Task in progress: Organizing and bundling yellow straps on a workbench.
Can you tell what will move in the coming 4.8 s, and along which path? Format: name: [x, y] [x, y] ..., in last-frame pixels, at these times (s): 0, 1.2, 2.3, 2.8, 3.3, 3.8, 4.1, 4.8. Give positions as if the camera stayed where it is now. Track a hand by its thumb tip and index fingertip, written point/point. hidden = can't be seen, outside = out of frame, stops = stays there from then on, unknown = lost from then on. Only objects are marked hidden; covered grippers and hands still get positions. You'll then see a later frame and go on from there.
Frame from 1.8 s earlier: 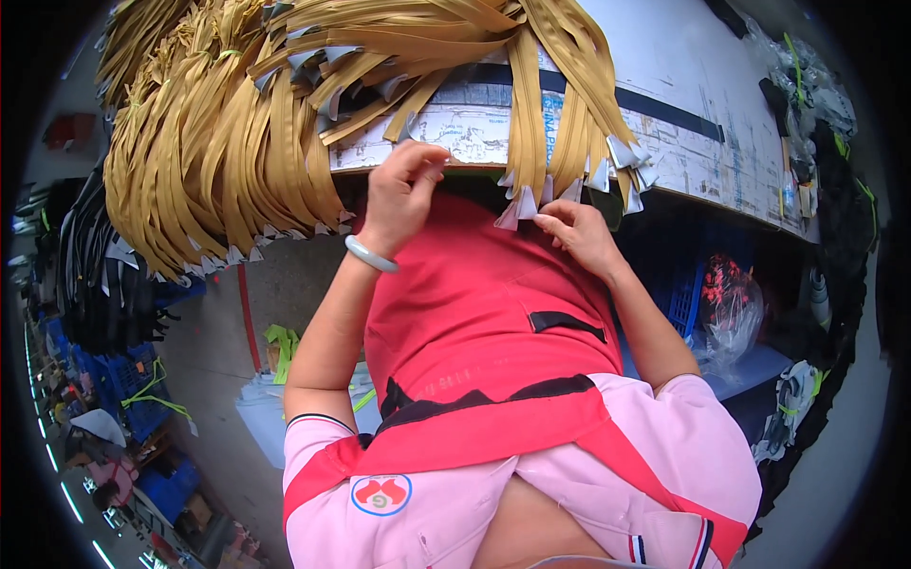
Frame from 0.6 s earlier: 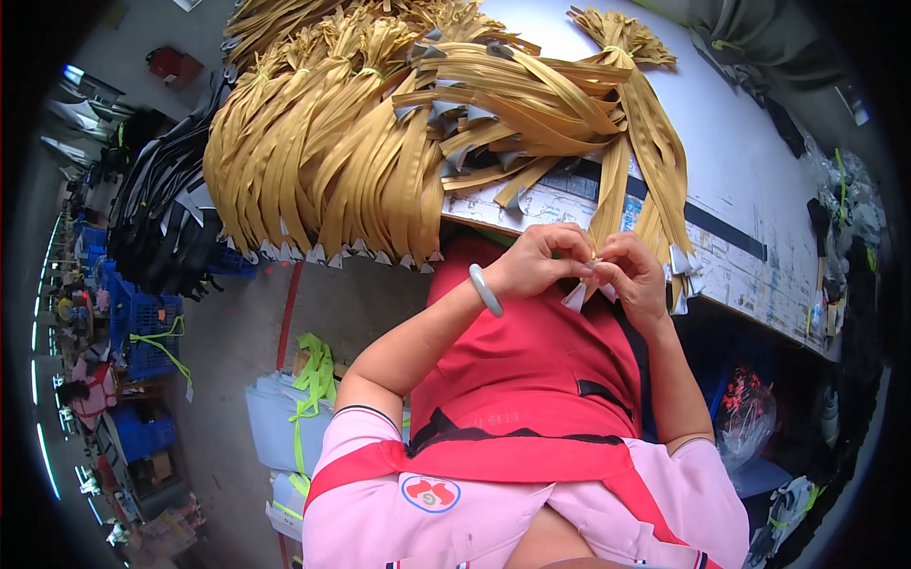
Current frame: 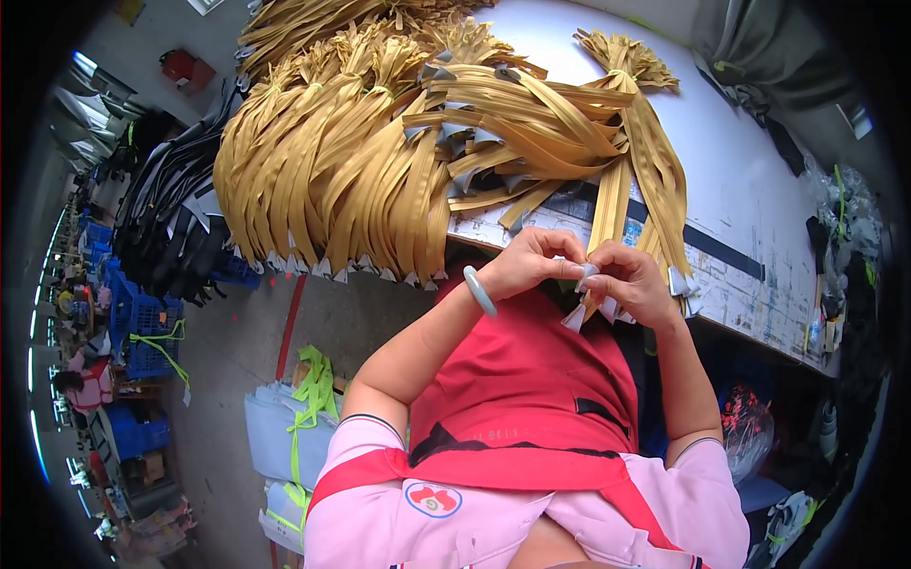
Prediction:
yellow strap with grey tip: hidden [620, 198] [612, 221] [612, 219] [609, 208] [609, 205] [617, 202] hidden
left hand: [581, 274]/[582, 271] [571, 271]/[562, 265] [570, 328]/[584, 321] [575, 325]/[580, 318] [576, 301]/[573, 296] [575, 278]/[573, 274] [574, 273]/[578, 259] [446, 184]/[441, 178]
right hand: [589, 281]/[593, 275] [578, 255]/[581, 263] [584, 323]/[577, 332] [599, 316]/[596, 304] [588, 305]/[590, 297] [582, 287]/[588, 286] [593, 255]/[596, 255] [672, 261]/[669, 275]

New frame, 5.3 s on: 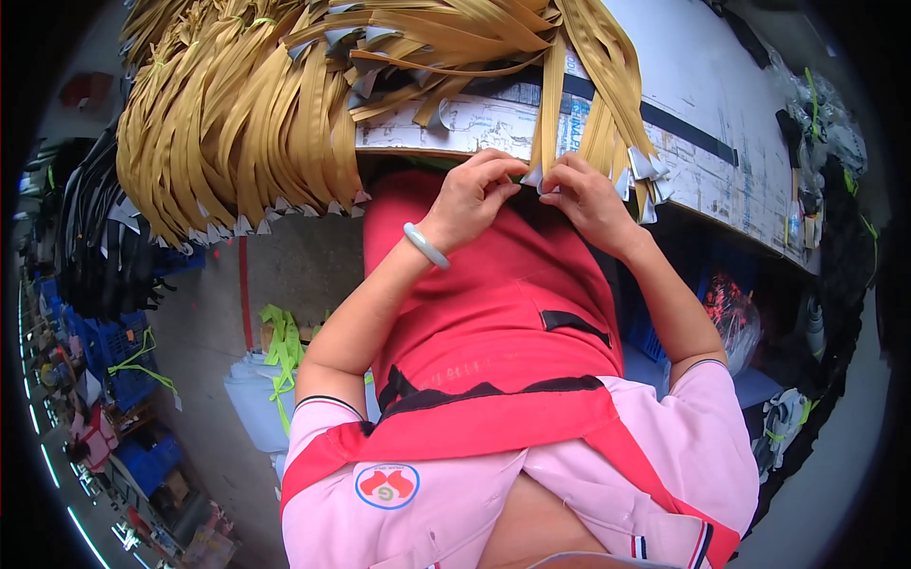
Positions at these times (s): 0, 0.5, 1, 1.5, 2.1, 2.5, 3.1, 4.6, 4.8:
yellow strap with grey tip: [551, 85] [543, 65] [544, 66] [547, 68] [538, 73] [473, 73] hidden hidden hidden
yellow strap with grey tip: hidden hidden hidden hidden [552, 82] [552, 82] [552, 81] [553, 47] [556, 47]
left hand: [514, 186]/[523, 174] [524, 158]/[525, 154] [518, 149]/[520, 144] [508, 135]/[505, 135] [513, 154]/[512, 151] [389, 113]/[390, 103] [515, 178]/[522, 172] [518, 122]/[517, 116] [511, 111]/[509, 114]
right hand: [548, 198]/[550, 188] [537, 156]/[543, 149] [536, 162]/[537, 151] [524, 141]/[534, 136] [535, 138]/[538, 147] [549, 176]/[546, 162] [552, 188]/[553, 179] [531, 128]/[540, 126] [517, 118]/[533, 113]

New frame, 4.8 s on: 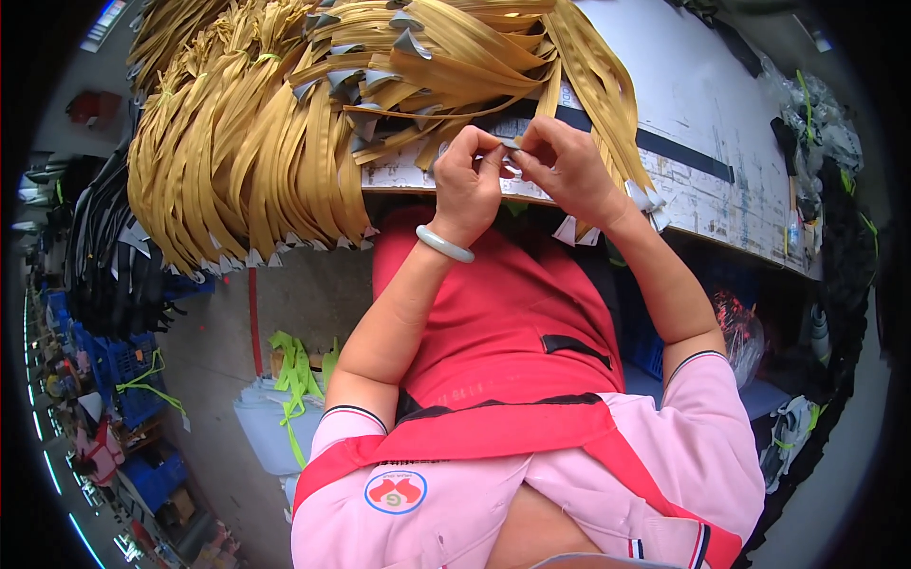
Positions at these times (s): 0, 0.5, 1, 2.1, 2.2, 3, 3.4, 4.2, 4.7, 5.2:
yellow strap with grey tip: [549, 88] [536, 102] hidden hidden hidden hidden hidden hidden hidden hidden
yellow strap with grey tip: hidden hidden [603, 100] [556, 88] [557, 87] [544, 80] [535, 83] [535, 90] hidden hidden
left hand: [509, 150]/[507, 153] [500, 179]/[505, 168] [336, 137]/[336, 131] [546, 215]/[545, 209] [545, 213]/[545, 207] [522, 160]/[521, 152] [502, 155]/[507, 152] [524, 174]/[521, 169] [322, 104]/[322, 92] [488, 210]/[496, 206]
right hand: [516, 156]/[531, 151] [530, 162]/[530, 167] [625, 181]/[628, 177] [562, 206]/[562, 204] [561, 204]/[561, 201] [529, 160]/[541, 158] [520, 155]/[531, 152] [541, 150]/[543, 161] [614, 185]/[611, 192] [645, 215]/[651, 195]

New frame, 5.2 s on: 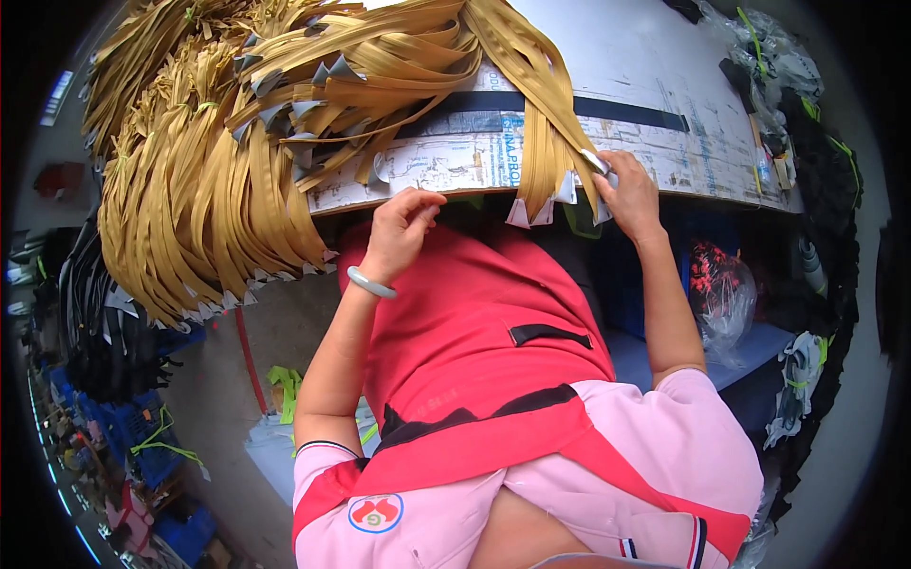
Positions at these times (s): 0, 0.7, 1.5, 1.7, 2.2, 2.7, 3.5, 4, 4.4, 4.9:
yellow strap with grey tip: [541, 85] [478, 76] [448, 65] [449, 70] [447, 64] [452, 68] [450, 61] [453, 62] [452, 54] [433, 78]
left hand: [434, 208]/[441, 203] [503, 194]/[506, 176] [470, 164]/[464, 160] [469, 166]/[465, 161] [472, 161]/[470, 152] [480, 156]/[474, 147] [459, 147]/[457, 140] [465, 152]/[463, 149] [472, 158]/[469, 157] [439, 178]/[442, 174]
right hand: [598, 180]/[600, 159] [524, 185]/[521, 172] [483, 154]/[476, 150] [481, 157]/[481, 152] [478, 154]/[483, 147] [482, 144]/[490, 139] [478, 115]/[472, 113] [480, 105]/[483, 120] [484, 109]/[495, 121] [465, 137]/[476, 150]

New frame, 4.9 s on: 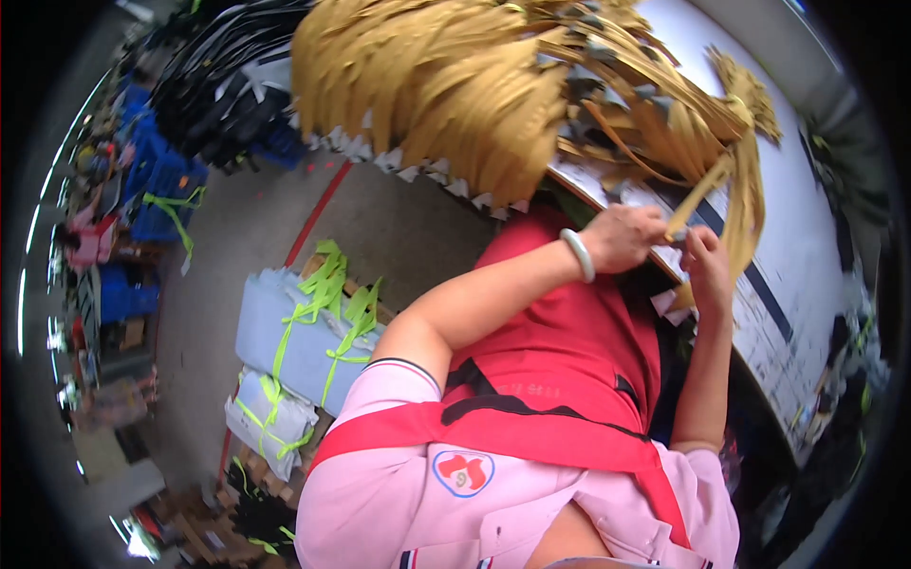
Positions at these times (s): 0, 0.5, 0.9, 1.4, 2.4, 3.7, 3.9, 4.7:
yellow strap with grey tip: hidden [762, 226] [745, 256] [719, 219] [729, 205] [717, 205] [714, 203] hidden
left hand: [658, 241]/[661, 240] [554, 68]/[562, 60] [623, 259]/[631, 260] [682, 316]/[692, 308] [684, 275]/[684, 272] [667, 253]/[663, 247] [663, 239]/[657, 235] [661, 303]/[676, 297]
right hand: [689, 231]/[686, 245] [733, 276]/[721, 288] [698, 336]/[706, 334] [689, 318]/[693, 319] [689, 285]/[694, 283] [692, 246]/[683, 260] [690, 254]/[682, 268] [701, 327]/[690, 327]

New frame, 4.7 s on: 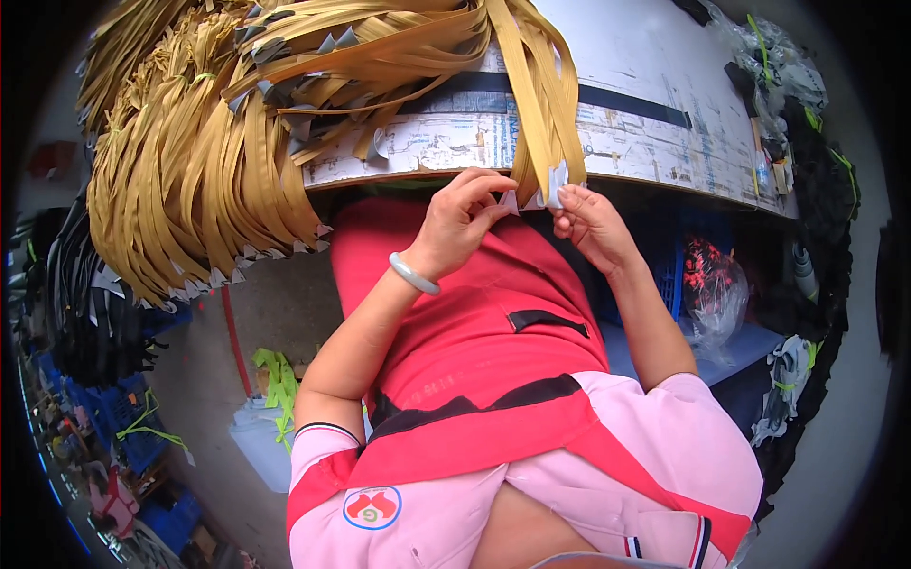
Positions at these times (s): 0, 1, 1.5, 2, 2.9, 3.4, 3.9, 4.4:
yellow strap with grey tip: [544, 78] [464, 40] [468, 40] [463, 45] [484, 30] [456, 58] [454, 69] [457, 70]
left hand: [498, 207]/[507, 191] [459, 182]/[456, 174] [452, 166]/[451, 166] [443, 174]/[444, 174] [443, 149]/[438, 135] [436, 172]/[431, 171] [428, 193]/[423, 192] [430, 186]/[426, 187]
right hand: [566, 190]/[556, 199] [468, 180]/[468, 163] [458, 165]/[470, 153] [452, 180]/[454, 167] [452, 122]/[452, 118] [468, 139]/[470, 140] [511, 106]/[507, 133] [481, 142]/[493, 161]

